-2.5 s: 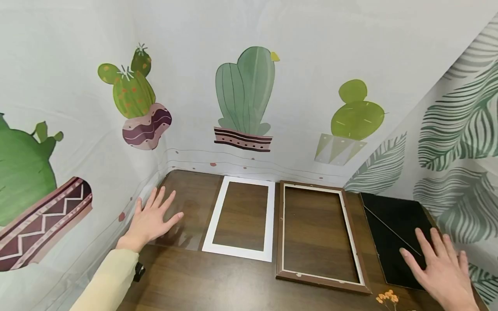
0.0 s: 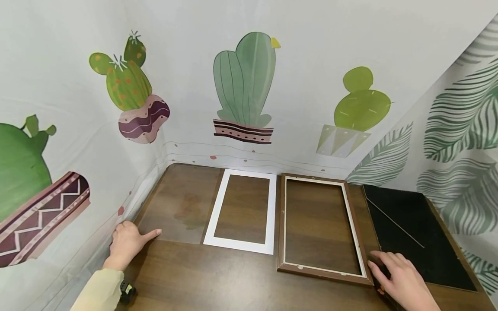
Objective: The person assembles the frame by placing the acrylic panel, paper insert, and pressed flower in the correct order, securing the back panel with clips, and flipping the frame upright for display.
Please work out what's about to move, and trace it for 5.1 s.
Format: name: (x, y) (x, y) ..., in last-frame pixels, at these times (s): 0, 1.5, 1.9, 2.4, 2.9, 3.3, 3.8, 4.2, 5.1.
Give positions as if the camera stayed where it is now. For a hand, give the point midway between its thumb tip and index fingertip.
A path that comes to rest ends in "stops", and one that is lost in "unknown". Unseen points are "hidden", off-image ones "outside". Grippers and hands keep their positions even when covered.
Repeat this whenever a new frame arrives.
clear acrylic panel: (181, 202) (181, 202) (180, 202) (181, 201) (193, 205) (212, 211) (239, 218) (259, 222) (300, 231)
left hand: (145, 232) (140, 221) (138, 217) (137, 218) (151, 219) (170, 222) (195, 224) (214, 226) (255, 230)
right hand: (372, 262) (374, 260) (374, 261) (375, 262) (377, 262) (377, 261) (372, 259) (357, 252) (344, 243)

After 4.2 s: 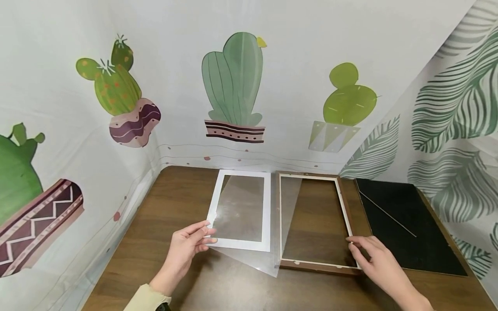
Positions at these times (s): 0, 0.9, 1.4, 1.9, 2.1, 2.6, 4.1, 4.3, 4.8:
clear acrylic panel: (254, 220) (295, 227) (303, 225) (311, 224) (313, 223) stops
left hand: (209, 227) (251, 228) (260, 231) (271, 237) (275, 240) (281, 243) stops
right hand: (351, 245) (338, 237) (338, 237) (347, 233) (350, 231) (353, 230) (351, 228) stops

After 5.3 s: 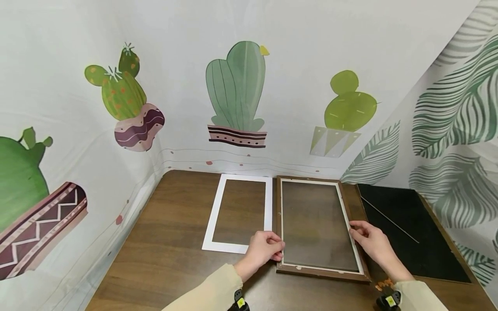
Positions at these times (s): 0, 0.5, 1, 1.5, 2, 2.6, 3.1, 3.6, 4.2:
left hand: (286, 247) (284, 247) (282, 243) (281, 243) (277, 243) (239, 237) (215, 224) (212, 225) (206, 226)

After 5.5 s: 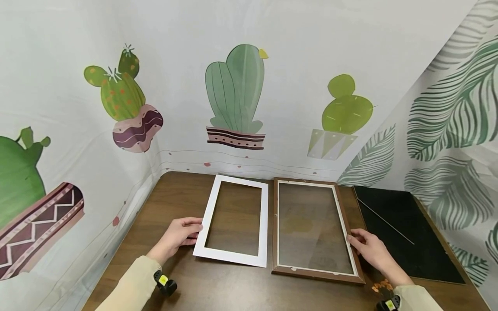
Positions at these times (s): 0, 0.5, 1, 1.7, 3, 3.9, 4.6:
white paper mat insert: (236, 219) (233, 216) (237, 214) (257, 214) (296, 219) (303, 222) (307, 223)
left hand: (203, 225) (201, 222) (204, 221) (222, 221) (264, 222) (274, 227) (278, 230)

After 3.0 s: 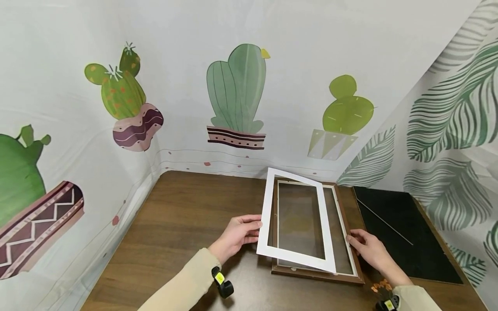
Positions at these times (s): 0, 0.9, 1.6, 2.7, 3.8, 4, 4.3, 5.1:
clear acrylic panel: (310, 225) (310, 225) (310, 225) (308, 224) (289, 225) (286, 224) (283, 223) (280, 223)
white paper mat insert: (296, 219) (303, 222) (307, 223) (308, 224) (289, 225) (286, 224) (283, 223) (280, 223)
brown wooden picture frame: (311, 226) (311, 226) (311, 226) (308, 227) (289, 227) (286, 227) (283, 225) (280, 225)
left hand: (264, 222) (274, 226) (278, 230) (278, 229) (255, 228) (252, 228) (250, 227) (247, 230)
right hand: (350, 235) (351, 235) (351, 235) (348, 234) (327, 235) (324, 234) (322, 234) (316, 232)

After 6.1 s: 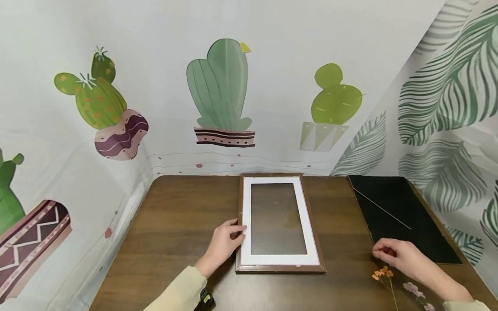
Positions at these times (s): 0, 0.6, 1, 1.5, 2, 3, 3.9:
orange pressed flower sprig: (385, 277) (385, 277) (380, 277) (377, 276) (372, 281) (356, 251) (303, 211)
right hand: (377, 256) (397, 293) (392, 297) (391, 297) (391, 296) (370, 266) (315, 222)

